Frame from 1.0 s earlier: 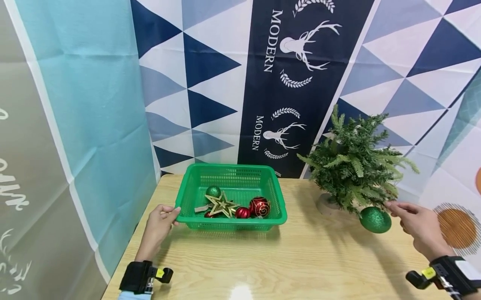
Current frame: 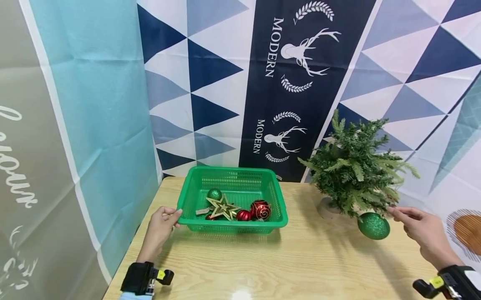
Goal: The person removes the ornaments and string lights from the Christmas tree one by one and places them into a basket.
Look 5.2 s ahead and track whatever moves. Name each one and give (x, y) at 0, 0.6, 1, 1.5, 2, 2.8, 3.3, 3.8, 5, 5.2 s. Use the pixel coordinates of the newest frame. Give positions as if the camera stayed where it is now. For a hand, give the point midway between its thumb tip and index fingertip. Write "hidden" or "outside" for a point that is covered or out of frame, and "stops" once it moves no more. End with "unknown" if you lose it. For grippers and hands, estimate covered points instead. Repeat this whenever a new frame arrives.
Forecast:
large green glitter ball ornament: (374, 226) (391, 223) (385, 220) (407, 228) (405, 234) (393, 230) (384, 227) (378, 223) (341, 216) (330, 217)
right hand: (396, 211) (412, 201) (413, 195) (431, 205) (439, 208) unknown

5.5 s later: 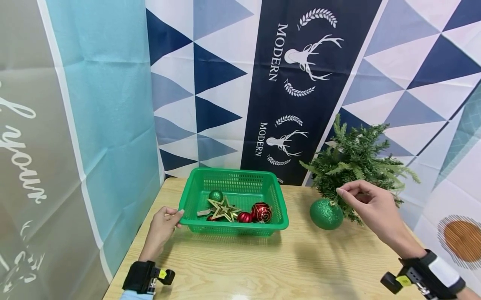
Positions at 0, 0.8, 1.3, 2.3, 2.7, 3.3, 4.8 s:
large green glitter ball ornament: (326, 214) (313, 214) (305, 212) (287, 210) (281, 208) (273, 208) (252, 211)
right hand: (349, 193) (332, 191) (323, 190) (303, 186) (296, 185) (287, 186) (263, 189)

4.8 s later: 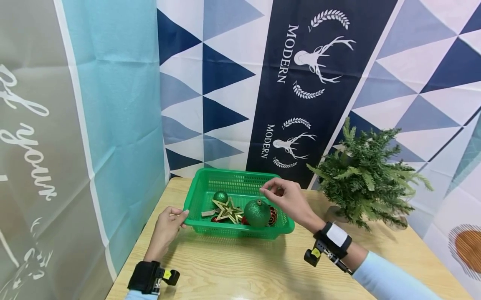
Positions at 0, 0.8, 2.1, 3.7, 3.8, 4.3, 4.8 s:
large green glitter ball ornament: (257, 213) (243, 212) (225, 217) stops
right hand: (270, 192) (255, 201) outside (415, 199) stops

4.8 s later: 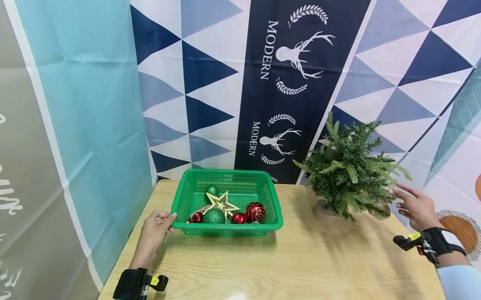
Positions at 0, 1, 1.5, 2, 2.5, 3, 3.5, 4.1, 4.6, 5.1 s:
snowman ornament with brown hat: (381, 211) (381, 211) (384, 210) (396, 200) (396, 204) (396, 196) (392, 199) (395, 197) (406, 216) (418, 220)

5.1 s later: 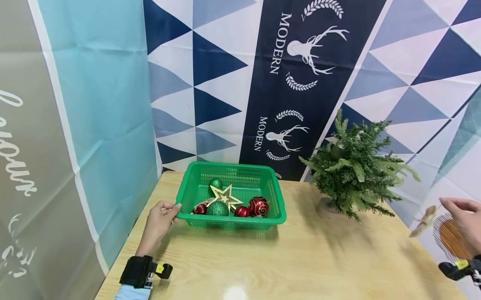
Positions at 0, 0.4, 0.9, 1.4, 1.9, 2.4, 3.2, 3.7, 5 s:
snowman ornament with brown hat: (423, 222) (420, 220) (420, 223) (430, 227) (430, 228) (416, 232) (400, 232) (378, 230) (340, 228)
right hand: (454, 202) (452, 201) (457, 197) (464, 196) (472, 195) (461, 201) (437, 202) (415, 204) (368, 203)

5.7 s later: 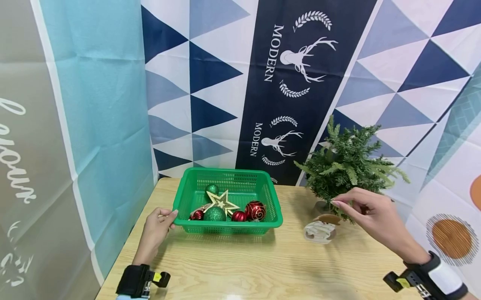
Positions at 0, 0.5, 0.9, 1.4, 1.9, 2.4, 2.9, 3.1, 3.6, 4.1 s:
snowman ornament with brown hat: (322, 229) (312, 230) (300, 228) (291, 226) (285, 219) (275, 215) (270, 213) (268, 212) (257, 205) (252, 207)
right hand: (344, 205) (332, 205) (324, 205) (314, 201) (305, 193) (293, 190) (283, 185) (278, 182) (267, 177) (262, 182)

